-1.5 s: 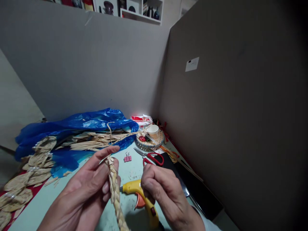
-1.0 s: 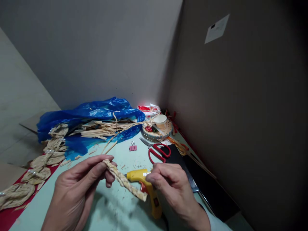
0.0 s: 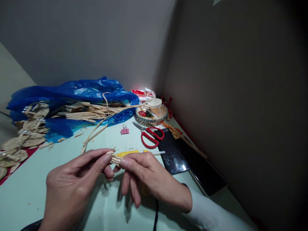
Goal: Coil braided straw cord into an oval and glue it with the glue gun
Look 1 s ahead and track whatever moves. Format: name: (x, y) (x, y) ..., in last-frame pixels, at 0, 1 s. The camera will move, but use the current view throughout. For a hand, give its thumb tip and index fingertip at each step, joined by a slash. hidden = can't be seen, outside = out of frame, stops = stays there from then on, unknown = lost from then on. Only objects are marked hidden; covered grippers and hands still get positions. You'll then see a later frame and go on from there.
left hand: (109, 157)/(110, 154) (107, 160)/(104, 155)
right hand: (120, 157)/(119, 183) (126, 170)/(127, 182)

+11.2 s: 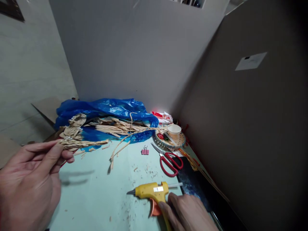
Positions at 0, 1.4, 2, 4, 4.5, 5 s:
braided straw oval coil: (79, 144) (91, 149) (91, 148) hidden hidden (117, 174)
long twisted straw cord: (129, 136) (131, 134) (128, 119) (79, 157) stops
short twisted straw cord: hidden hidden (144, 126) (144, 127) (153, 102) (136, 116)
left hand: (67, 143)/(57, 141) (73, 148)/(67, 146) (75, 147)/(69, 145) unknown
right hand: (161, 201)/(170, 218) (130, 137)/(130, 131) (141, 107)/(142, 105) (147, 131)/(149, 127) (149, 122)/(151, 119) (168, 142)/(155, 131)

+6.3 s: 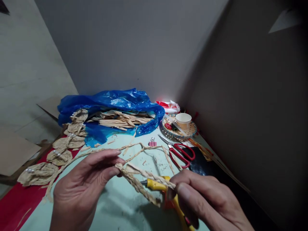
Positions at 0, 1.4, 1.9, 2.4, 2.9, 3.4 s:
braided straw oval coil: (137, 186) (141, 185) (143, 188) stops
short twisted straw cord: (148, 175) (144, 181) (147, 184) (147, 183) (148, 184) (145, 184)
left hand: (114, 160)/(112, 154) (121, 169)/(127, 160) (121, 176)/(127, 166) (122, 173)/(126, 168) (136, 182)/(144, 177) (142, 182)/(146, 182)
right hand: (174, 184)/(168, 207) (165, 195)/(159, 204) (168, 195)/(164, 206) (164, 193)/(160, 191) (157, 194)/(152, 188) (153, 193)/(149, 200)

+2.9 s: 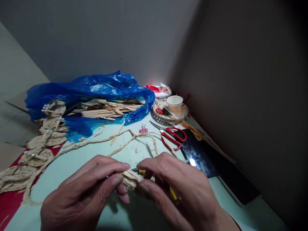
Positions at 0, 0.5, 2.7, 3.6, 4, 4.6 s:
braided straw oval coil: (132, 180) (131, 179) (133, 184) (133, 182) (130, 175) (134, 171)
left hand: (121, 173)/(128, 168) (128, 172)/(132, 172) (119, 191)/(118, 193) (123, 172)/(122, 177) (120, 166)/(116, 168) unknown
right hand: (143, 183)/(137, 179) (140, 183)/(136, 190) (160, 175)/(146, 169) (153, 180)/(138, 181) (139, 190)/(132, 174) (145, 178)/(138, 172)

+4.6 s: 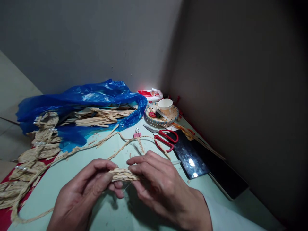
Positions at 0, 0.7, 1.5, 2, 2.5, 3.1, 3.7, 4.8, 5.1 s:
braided straw oval coil: (124, 175) (129, 171) (123, 183) (123, 182) (135, 159) (128, 165) (127, 166) (129, 148) (140, 151)
right hand: (135, 181)/(128, 176) (137, 179)/(130, 174) (134, 191)/(125, 182) (134, 191)/(123, 183) (141, 164)/(137, 160) (144, 172)/(139, 167) (142, 176)/(137, 166) (136, 165)/(132, 158) (162, 153)/(155, 155)

